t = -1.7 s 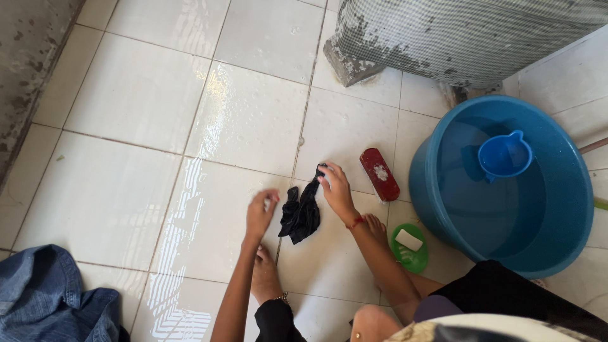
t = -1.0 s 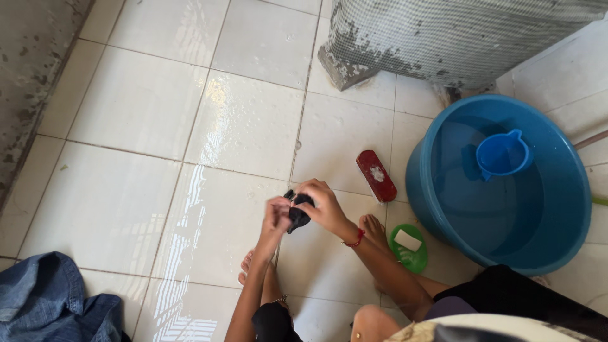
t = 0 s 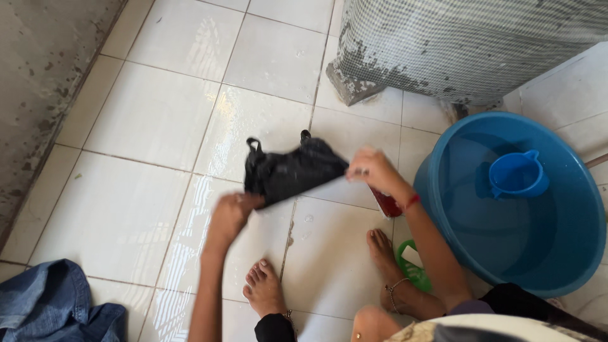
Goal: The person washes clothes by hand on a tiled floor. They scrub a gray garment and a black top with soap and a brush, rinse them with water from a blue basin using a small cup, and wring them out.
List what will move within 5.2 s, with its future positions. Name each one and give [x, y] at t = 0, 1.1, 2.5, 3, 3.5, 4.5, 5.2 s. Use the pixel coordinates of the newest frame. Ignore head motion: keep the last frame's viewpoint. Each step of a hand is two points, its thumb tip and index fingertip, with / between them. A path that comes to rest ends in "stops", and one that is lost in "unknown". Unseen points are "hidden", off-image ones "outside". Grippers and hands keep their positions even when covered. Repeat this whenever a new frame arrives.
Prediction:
black top: [290, 173] [293, 220] [300, 213] [303, 213] [313, 203] [283, 195] [286, 203]
red scrub brush: [386, 200] [327, 110] [284, 190] [270, 171] [280, 213] [351, 221] [315, 131]
left hand: [249, 206]/[259, 199] [312, 257]/[311, 238] [307, 253]/[315, 240] [307, 252]/[310, 248] [304, 250]/[290, 241] [277, 234]/[278, 217] [319, 254]/[314, 227]
right hand: [349, 175]/[350, 168] [317, 124]/[318, 111] [272, 205]/[261, 193] [264, 186]/[261, 159] [273, 229]/[272, 205] [345, 237]/[331, 211] [301, 135]/[301, 124]

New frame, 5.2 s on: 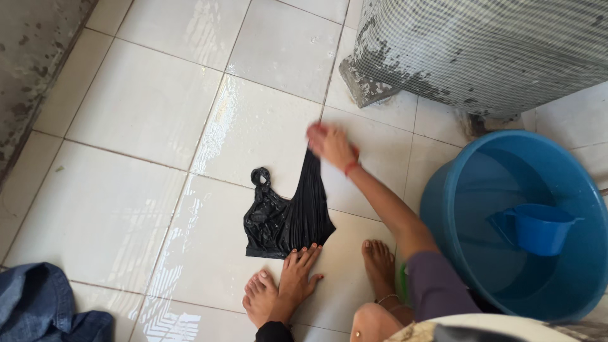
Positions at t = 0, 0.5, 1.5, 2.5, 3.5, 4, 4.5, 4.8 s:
black top: [290, 217] [293, 219] [285, 217] [303, 215] [294, 204] [303, 209] [298, 220] [273, 233]
red scrub brush: [330, 142] [327, 161] [282, 207] [293, 114] [390, 187] stops
left hand: [323, 275]/[319, 246] [324, 277]/[320, 248] [293, 248]/[287, 230] [289, 267]/[291, 252] [282, 192]/[291, 189] [286, 197]/[286, 188] [290, 199]/[298, 194] [276, 210]/[281, 204]
right hand: [312, 142]/[313, 130] [313, 170]/[305, 152] [276, 217]/[267, 203] [280, 118]/[277, 99] [303, 192]/[290, 209] [326, 210]/[319, 195] [299, 212]/[299, 200] [257, 236]/[268, 229]

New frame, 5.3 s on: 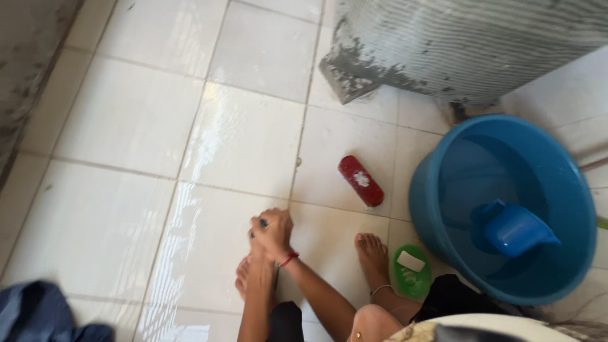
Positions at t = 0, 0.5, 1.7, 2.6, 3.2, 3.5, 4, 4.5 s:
black top: [264, 224] [278, 237] [268, 234] hidden hidden hidden [336, 206] [336, 206]
small blue plastic cup: [518, 231] [518, 231] [518, 231] outside [587, 201] outside [563, 208] [550, 199]
left hand: [262, 220]/[267, 220] [265, 226]/[271, 234] [285, 212]/[270, 205] [439, 189]/[429, 182] [487, 151]/[480, 172] [522, 178]/[527, 169] [469, 170]/[458, 167] [500, 178]/[472, 175]
right hand: [256, 217]/[262, 224] [269, 213]/[273, 218] [411, 161]/[405, 162] [587, 221]/[571, 214] [527, 196]/[500, 191] [510, 196]/[526, 173] [483, 244]/[485, 230] [465, 221]/[461, 230]

